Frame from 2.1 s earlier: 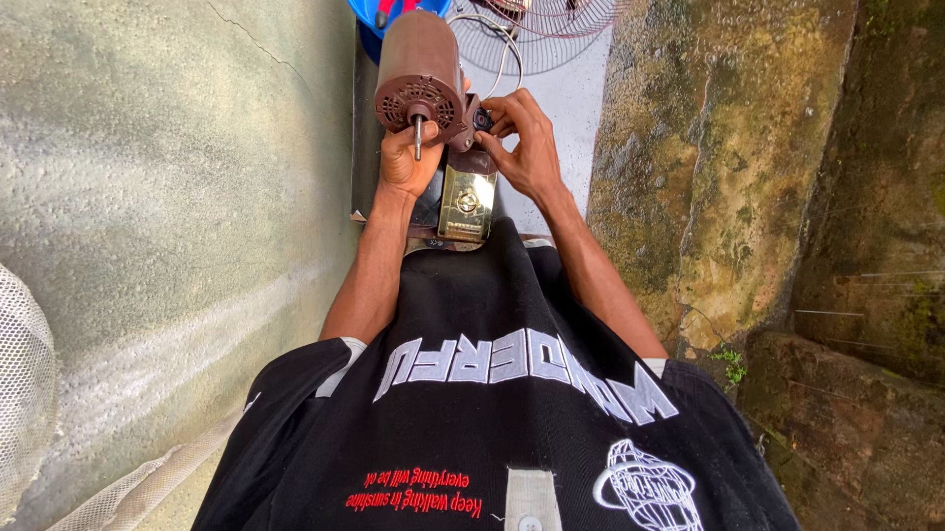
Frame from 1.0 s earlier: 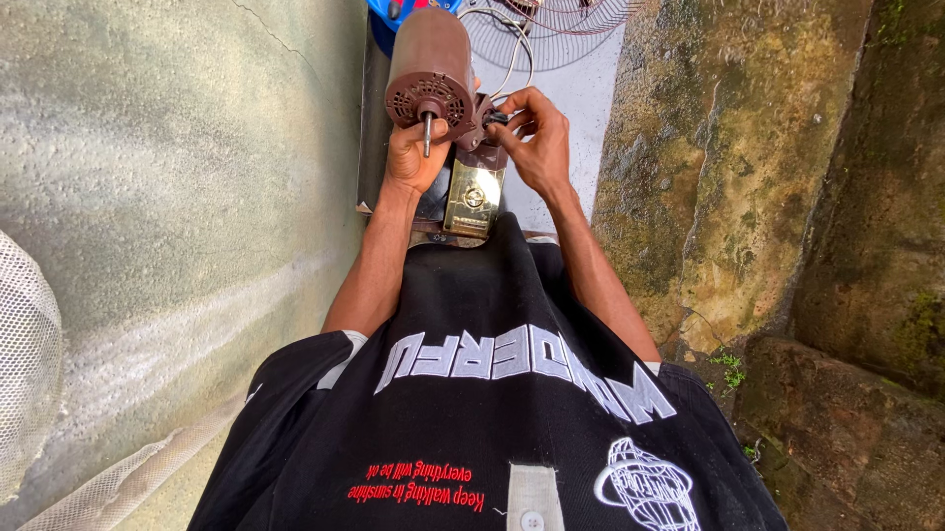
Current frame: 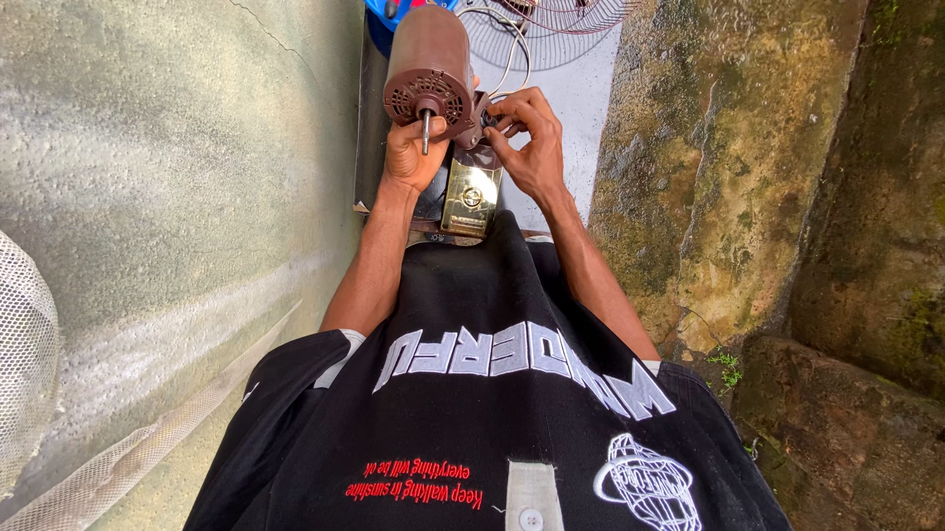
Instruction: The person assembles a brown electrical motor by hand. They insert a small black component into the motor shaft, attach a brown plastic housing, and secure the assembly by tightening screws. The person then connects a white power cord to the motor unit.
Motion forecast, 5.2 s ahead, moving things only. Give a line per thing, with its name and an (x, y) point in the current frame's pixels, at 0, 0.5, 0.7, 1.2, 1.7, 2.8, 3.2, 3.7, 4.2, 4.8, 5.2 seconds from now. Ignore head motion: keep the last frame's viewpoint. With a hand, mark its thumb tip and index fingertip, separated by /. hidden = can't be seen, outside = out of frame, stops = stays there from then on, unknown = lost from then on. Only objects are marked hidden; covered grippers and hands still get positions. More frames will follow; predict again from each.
brown fan motor: (430, 68) (428, 70) (427, 70) (435, 71) (442, 72) (444, 71) (471, 79) (435, 73) (430, 69) stops
small black ring: (490, 119) (489, 116) (488, 117) (492, 113) (495, 109) (521, 95) (535, 83) (560, 91) (542, 91) (498, 106) (486, 114)
left hand: (437, 123)/(441, 79) (435, 126)/(435, 81) (436, 128)/(436, 79) (446, 135)/(441, 93) (453, 141)/(444, 98) (462, 134)/(451, 93) (483, 149)/(449, 62) (450, 135)/(440, 91) (444, 128)/(437, 81) (433, 116)/(435, 75) (434, 116)/(438, 76)
right hand: (491, 132)/(492, 115) (487, 128)/(492, 104) (484, 127)/(494, 110) (489, 118)/(498, 107) (499, 118)/(504, 110) (522, 91)/(523, 83) (534, 98)/(532, 74) (578, 92)/(561, 97) (560, 94)/(549, 99) (501, 122)/(509, 95) (491, 130)/(486, 98)

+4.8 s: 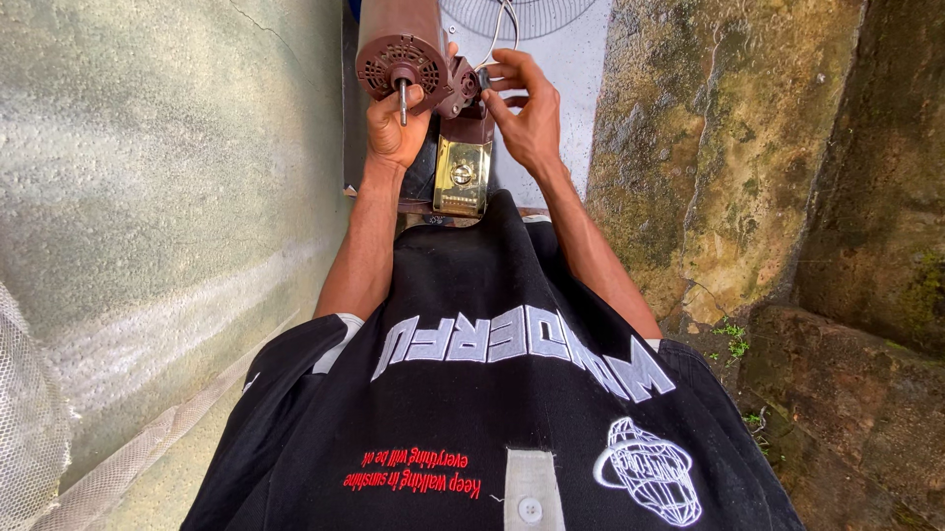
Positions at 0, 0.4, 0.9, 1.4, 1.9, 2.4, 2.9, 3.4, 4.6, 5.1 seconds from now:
brown fan motor: (400, 40) (401, 42) (403, 44) (408, 43) (409, 47) (403, 45) (410, 44) (405, 41) (414, 35) (423, 36)
left hand: (415, 94)/(415, 49) (416, 94)/(418, 50) (417, 94)/(418, 50) (423, 92)/(421, 49) (430, 100)/(425, 49) (424, 98)/(417, 48) (426, 97)/(417, 56) (422, 100)/(410, 48) (430, 93)/(429, 77) (445, 87)/(425, 48)
right hand: (487, 97)/(494, 67) (477, 105)/(470, 71) (473, 97)/(470, 77) (471, 91)/(477, 83) (470, 80)/(482, 85) (482, 95)/(480, 86) (467, 128)/(483, 69) (466, 111)/(483, 73) (475, 104)/(490, 56) (467, 105)/(470, 62)

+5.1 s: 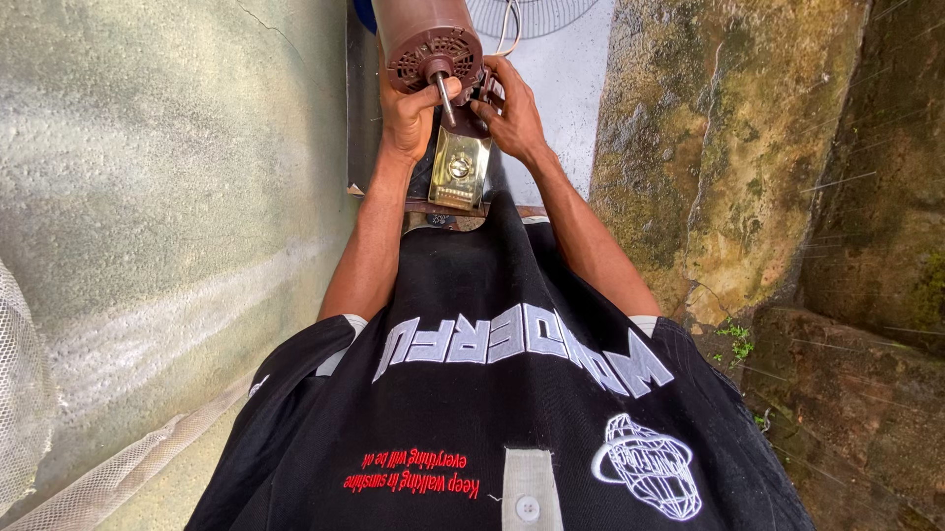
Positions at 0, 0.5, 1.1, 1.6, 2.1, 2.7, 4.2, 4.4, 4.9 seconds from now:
brown fan motor: (428, 37) (417, 27) (417, 30) (412, 25) (427, 33) (421, 30) (417, 31) (419, 33) (411, 36)
left hand: (450, 87)/(430, 48) (431, 62)/(426, 52) (427, 63)/(436, 52) (426, 62)/(430, 37) (440, 72)/(428, 39) (434, 64)/(428, 44) (427, 69)/(427, 51) stops
right hand: (472, 105)/(475, 63) (480, 78)/(480, 58) (483, 85)/(483, 68) (476, 80)/(481, 63) (484, 75)/(485, 62) (479, 83)/(483, 68) stops

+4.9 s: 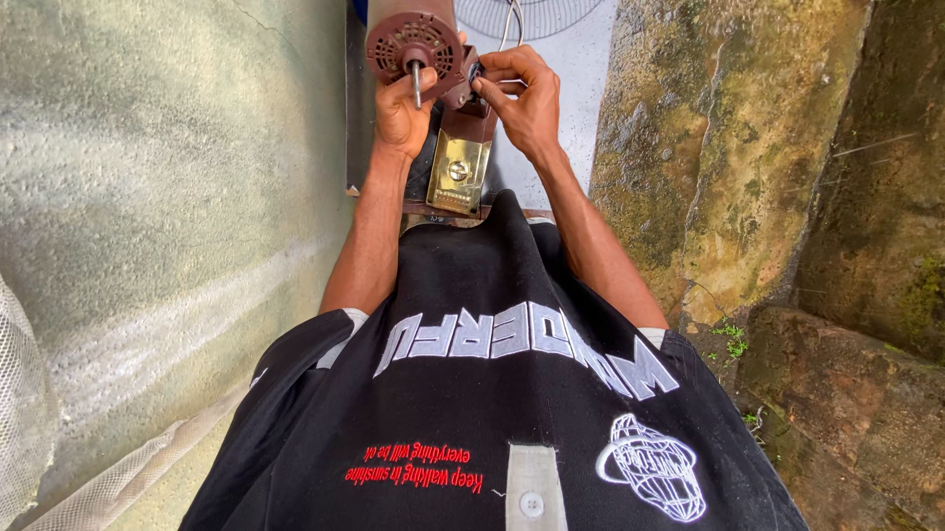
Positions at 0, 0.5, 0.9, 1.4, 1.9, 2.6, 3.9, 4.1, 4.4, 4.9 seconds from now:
brown fan motor: (412, 35) (419, 34) (426, 30) (420, 25) (418, 24) (442, 20) (432, 21) (397, 12) (410, 14) (421, 16)
small black ring: (475, 72) (476, 74) (477, 80) (476, 86) (475, 92) (480, 98) (473, 95) (463, 66) (466, 71) (475, 78)
brown housing with gold panel: (461, 158) (465, 152) (465, 154) (514, 121) (518, 129) (517, 136) (533, 138) (515, 146) stops
left hand: (426, 75)/(425, 34) (435, 68)/(421, 33) (442, 68)/(430, 40) (429, 59)/(430, 31) (425, 45)/(443, 21) (428, 44)/(447, 16) (424, 37)/(448, 5) (380, 25)/outside (400, 16)/outside (415, 17)/outside
right hand: (477, 82)/(481, 65) (515, 95)/(510, 51) (474, 110)/(485, 67) (505, 99)/(489, 47) (502, 109)/(500, 53) (498, 122)/(548, 43) (533, 112)/(548, 47) (518, 116)/(531, 53) (526, 116)/(529, 52) (518, 118)/(534, 54)

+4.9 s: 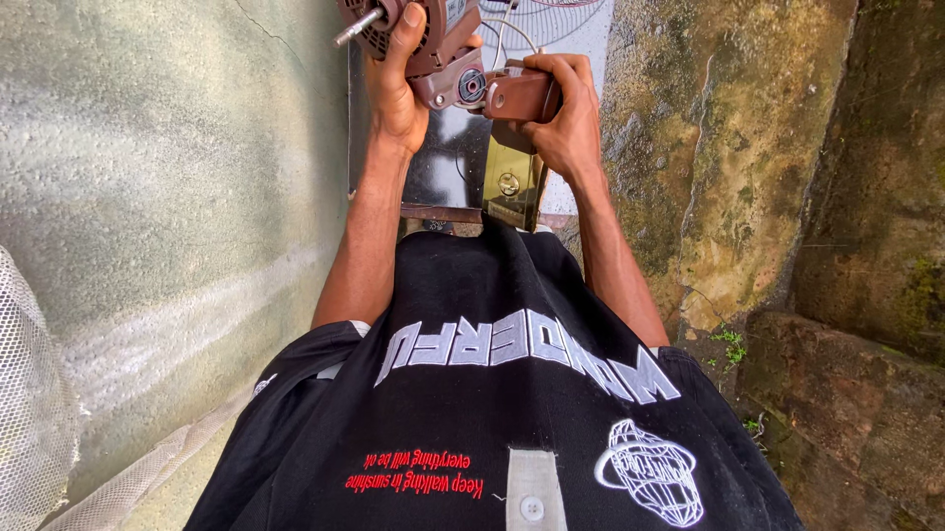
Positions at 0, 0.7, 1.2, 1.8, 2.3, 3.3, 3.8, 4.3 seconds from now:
brown fan motor: (418, 27) (403, 28) (397, 29) (402, 25) (394, 26) (426, 27) (424, 35) (436, 40)
small black ring: (471, 86) (478, 74) (482, 70) (486, 65) (476, 72) (477, 100) (480, 103) (475, 113)
brown housing with gold panel: (515, 149) (500, 150) (489, 146) (491, 141) (502, 140) (522, 135) (527, 128) (534, 125)
left hand: (412, 27)/outside (401, 36)/(424, 1) (412, 52)/(436, 12) (420, 47)/(421, 2) (411, 52)/(408, 7) (435, 61)/(445, 24) (427, 72)/(428, 38) (441, 68)/(446, 47)
right hand: (514, 125)/(528, 63) (481, 119)/(532, 60) (489, 90)/(528, 62) (488, 80)/(534, 53) (488, 93)/(547, 60) (500, 113)/(540, 53) (506, 112)/(533, 44) (511, 120)/(525, 55)

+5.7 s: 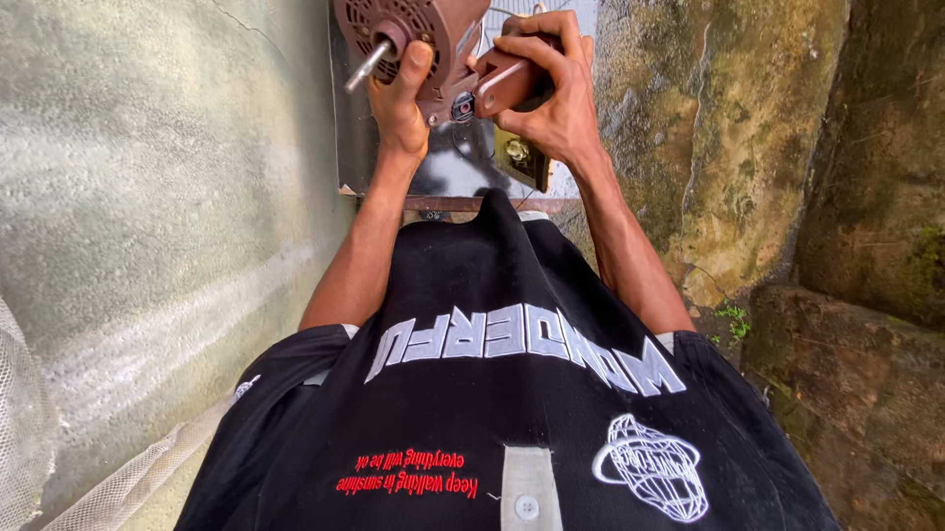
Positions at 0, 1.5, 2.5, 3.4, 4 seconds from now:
brown fan motor: (413, 32) (385, 27) (365, 35) stops
small black ring: (462, 106) (460, 81) (450, 78) (451, 88) (450, 86)
brown housing with gold panel: (524, 118) (492, 133) (494, 119) (478, 131) (486, 149)
left hand: (418, 63)/(423, 38) (408, 52)/(383, 17) (393, 56)/(398, 25) (375, 58)/(386, 12) (370, 53)/(390, 6)
right hand: (496, 110)/(502, 46) (476, 122)/(489, 56) (474, 100)/(497, 36) (479, 135)/(530, 34) (485, 142)/(501, 60)

